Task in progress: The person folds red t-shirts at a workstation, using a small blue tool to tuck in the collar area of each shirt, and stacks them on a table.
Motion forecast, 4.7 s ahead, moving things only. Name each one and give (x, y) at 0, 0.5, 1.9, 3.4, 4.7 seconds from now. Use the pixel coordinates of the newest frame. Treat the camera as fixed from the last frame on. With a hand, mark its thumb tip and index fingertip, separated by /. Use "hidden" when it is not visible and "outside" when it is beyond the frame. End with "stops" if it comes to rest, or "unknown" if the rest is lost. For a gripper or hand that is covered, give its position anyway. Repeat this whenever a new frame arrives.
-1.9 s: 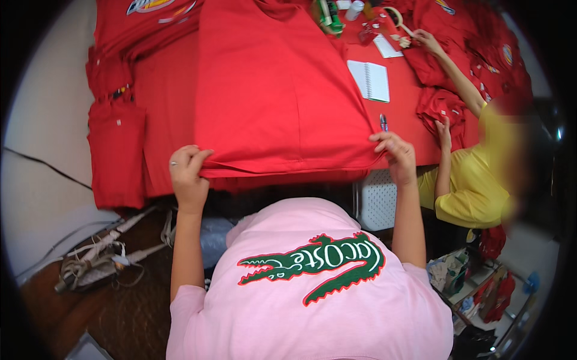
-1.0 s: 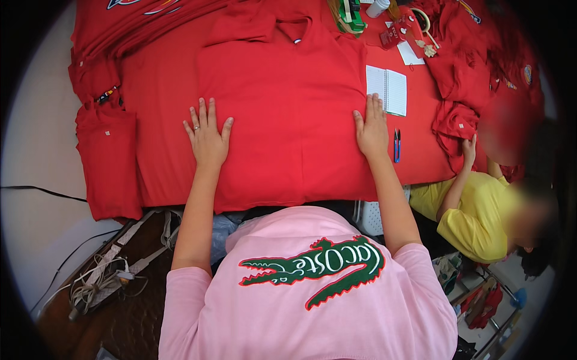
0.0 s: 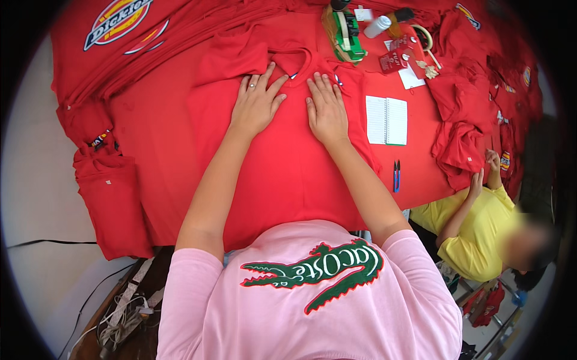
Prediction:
red sleeveless Dickies shirt: (287, 153) (303, 173) (290, 215) (264, 256) hidden
small blue thread snips: (397, 175) (398, 173) (344, 221) (404, 194) (404, 194)
left hand: (281, 94)/(281, 75) (294, 142)/(285, 134) (279, 213)/(279, 201) outside unknown
right hand: (310, 100)/(311, 80) (394, 176)/(403, 169) (331, 207)/(339, 185) (325, 188)/(328, 178) unknown

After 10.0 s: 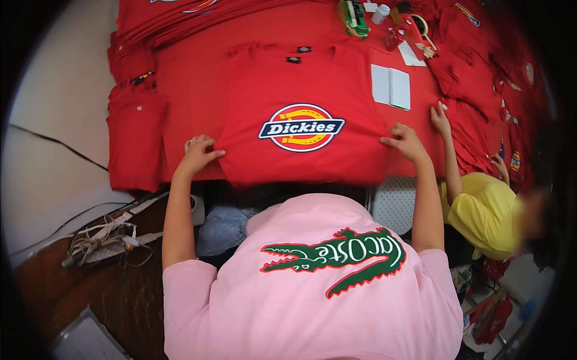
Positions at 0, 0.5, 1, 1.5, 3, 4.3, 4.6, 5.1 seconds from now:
left hand: (222, 152)/(211, 148) (224, 154)/(221, 149) (227, 171)/(228, 170) (227, 165)/(218, 163) (249, 71)/(242, 66) (222, 167)/(220, 170) (230, 164)/(225, 165) (233, 173)/(229, 174)
right hand: (382, 141)/(393, 141) (382, 150)/(385, 146) (377, 167)/(386, 152) (390, 153)/(395, 138) (360, 57)/(362, 53) (383, 161)/(389, 164) (380, 168)/(383, 170) (380, 169)/(378, 172)

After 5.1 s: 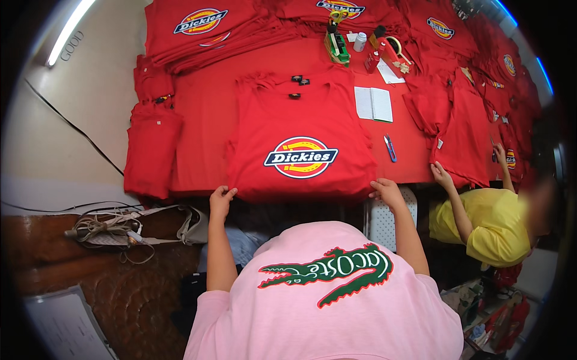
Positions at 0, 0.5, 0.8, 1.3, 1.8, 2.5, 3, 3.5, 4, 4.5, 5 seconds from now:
red sleeveless Dickies shirt: (300, 153) (295, 158) (310, 97) outside outside hidden hidden hidden hidden hidden hidden
red sleeveless Dickies shirt: hidden (302, 112) (302, 112) (302, 112) (302, 112) (294, 133) (301, 147) (301, 163) (291, 159) (295, 157) (302, 166)
left hand: (236, 189)/(233, 191) (167, 146)/(166, 124) (174, 60)/(182, 49) outside (245, 103)/(245, 97) (252, 161)/(239, 154) (234, 140)/(237, 145) (234, 188)/(230, 184) (265, 145)/(257, 126) (254, 122)/(258, 113) (262, 180)/(260, 175)
right hand: (371, 182)/(370, 186) (464, 160)/(459, 151) (481, 70)/(471, 61) outside (377, 97)/(373, 93) (363, 147)/(373, 145) (383, 141)/(387, 150) (376, 175)/(380, 168) (321, 141)/(319, 123) (350, 113)/(346, 109) (384, 155)/(388, 145)

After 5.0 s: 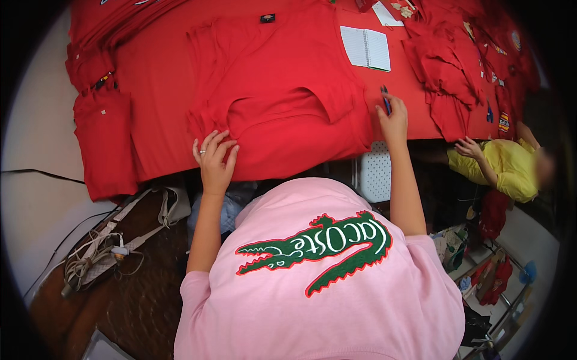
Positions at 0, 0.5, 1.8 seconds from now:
small blue thread snips: (386, 100) (375, 93) (303, 114)
left hand: (238, 148)/(234, 143) (298, 109)/(296, 101) (285, 107)/(283, 107)
right hand: (380, 106)/(385, 96) (376, 89)/(373, 84) (298, 120)/(306, 116)

